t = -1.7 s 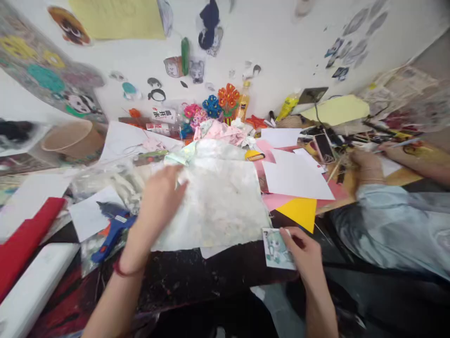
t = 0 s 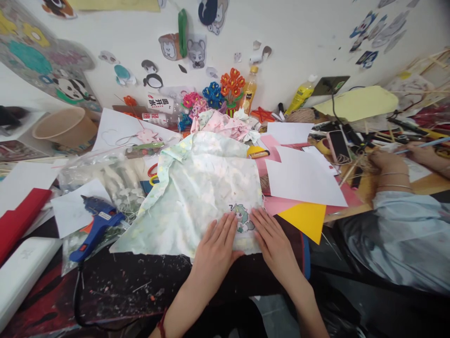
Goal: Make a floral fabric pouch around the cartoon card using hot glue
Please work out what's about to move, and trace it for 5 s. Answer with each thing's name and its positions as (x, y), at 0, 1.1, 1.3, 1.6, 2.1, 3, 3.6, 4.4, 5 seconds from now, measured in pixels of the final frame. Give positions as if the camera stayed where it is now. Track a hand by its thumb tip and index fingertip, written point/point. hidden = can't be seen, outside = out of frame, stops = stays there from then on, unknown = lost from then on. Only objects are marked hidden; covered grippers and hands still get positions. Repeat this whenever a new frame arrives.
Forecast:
left hand: (243, 247)/(238, 219) (240, 237)/(244, 221) (238, 239)/(244, 226) (240, 243)/(248, 230) (240, 243)/(248, 229) (239, 250)/(248, 235) (240, 250)/(248, 235) (235, 248)/(242, 233) (241, 247)/(242, 233)
right hand: (255, 233)/(250, 213) (258, 242)/(253, 224) (260, 241)/(254, 224) (262, 242)/(256, 224) (265, 243)/(255, 226) (273, 247)/(265, 233) (267, 248)/(255, 232) (281, 248)/(259, 227) (281, 249)/(265, 230)

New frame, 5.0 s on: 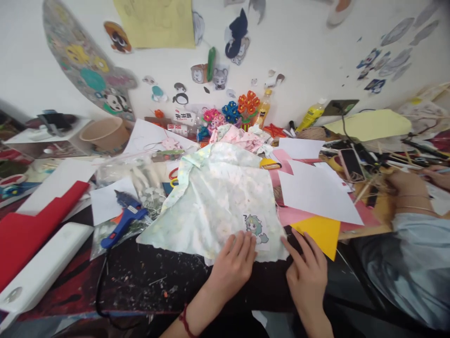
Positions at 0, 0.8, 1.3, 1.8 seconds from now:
cartoon card: (256, 231) (255, 232) (253, 232) (324, 200)
scissors with yellow and red handles: (174, 177) (165, 168) (158, 162) (128, 213)
left hand: (254, 251)/(256, 237) (185, 181)/(183, 172) (151, 156)/(154, 161) (168, 211)/(160, 213)
right hand: (295, 257)/(280, 235) (273, 254)/(274, 239) (258, 248)/(253, 238) (326, 223)/(327, 210)

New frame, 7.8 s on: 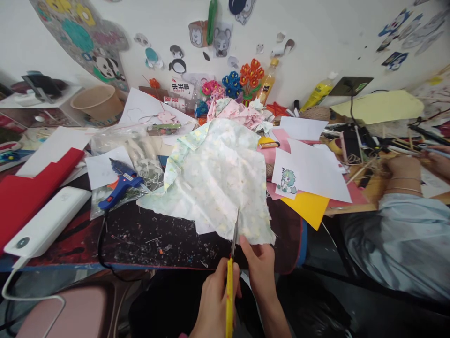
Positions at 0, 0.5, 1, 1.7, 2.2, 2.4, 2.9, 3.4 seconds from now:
pale green floral fabric: (218, 183) (217, 184) (214, 188) (213, 191) (213, 186) stops
scissors with yellow and red handles: hidden hidden hidden (224, 252) (217, 253) (218, 260) (225, 251) (224, 249)
right hand: (241, 234)/(239, 231) (241, 234)/(239, 231) (237, 238)/(236, 233) (234, 232)/(234, 224) (239, 232)/(241, 229) (242, 232)/(244, 243) (235, 238)/(236, 250) (238, 236)/(238, 244)

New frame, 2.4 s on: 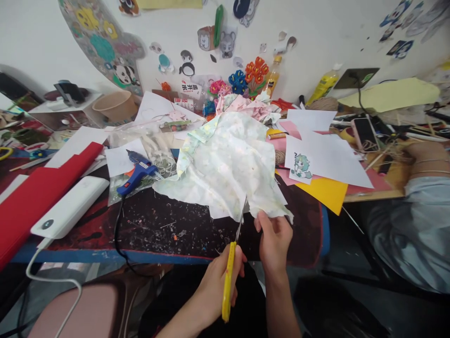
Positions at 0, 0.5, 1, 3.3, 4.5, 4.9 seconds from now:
scissors with yellow and red handles: (234, 244) (242, 233) (240, 231) hidden (246, 222) (246, 224)
left hand: (237, 246)/(244, 263) (247, 234)/(249, 253) (245, 231)/(249, 249) unknown
right hand: (259, 211)/(262, 223) (253, 217)/(254, 231) (255, 216)/(255, 226) (257, 220)/(261, 238) (257, 226)/(258, 236) (263, 218)/(261, 233)

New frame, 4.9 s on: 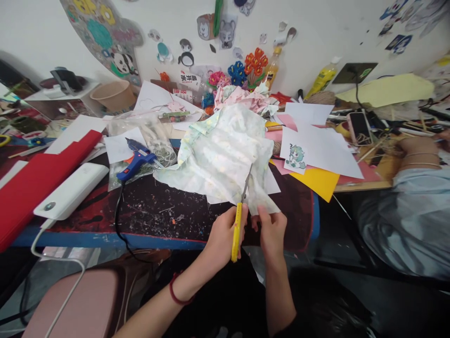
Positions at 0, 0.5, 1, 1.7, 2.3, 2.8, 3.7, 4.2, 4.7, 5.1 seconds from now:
pale green floral fabric: (225, 157) (230, 159) (233, 160) stops
scissors with yellow and red handles: (240, 207) (224, 207) (224, 190) (232, 189) (235, 188) (236, 190) (241, 191) (244, 192) (249, 197) (251, 195)
left hand: (247, 205)/(246, 225) (233, 210)/(222, 228) (232, 194)/(217, 208) (239, 198)/(213, 202) (239, 200)/(220, 201) (241, 201)/(220, 200) (246, 205)/(225, 202) (249, 207)/(230, 204) (252, 211)/(234, 205) (245, 204)/(239, 205)
right hand: (256, 202)/(255, 216) (263, 208)/(268, 200) (259, 212)/(265, 201) (256, 215)/(264, 203) (256, 216)/(258, 210) unknown

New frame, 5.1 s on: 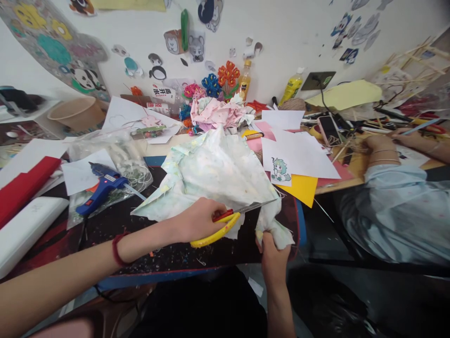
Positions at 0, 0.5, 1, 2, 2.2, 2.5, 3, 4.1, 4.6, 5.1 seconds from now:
pale green floral fabric: (214, 173) (215, 172) (215, 173) (214, 174) (215, 174) (215, 175) (212, 172) (209, 182) (199, 122) (192, 78)
scissors with yellow and red handles: (232, 216) (232, 215) (233, 218) (239, 218) (238, 219) (240, 219) (236, 209) (154, 195) (90, 196) (105, 193)
small floral fabric piece: (273, 226) (276, 228) (273, 232) (267, 238) (264, 240) (260, 241) (251, 245) hidden hidden hidden
left hand: (227, 227)/(221, 229) (240, 227)/(216, 226) (244, 234)/(216, 227) (245, 235)/(226, 223) (245, 232)/(223, 226) (245, 229)/(223, 228) (241, 221)/(225, 217) (155, 198)/(158, 197) (103, 197)/(106, 193) (117, 196)/(117, 192)
right hand: (264, 230)/(266, 227) (266, 229)/(270, 223) (262, 233)/(270, 230) (257, 237)/(254, 249) (255, 238)/(252, 249) (252, 239)/(250, 250) (246, 247)/(241, 254) (229, 172)/(231, 166) outside/(196, 24) outside

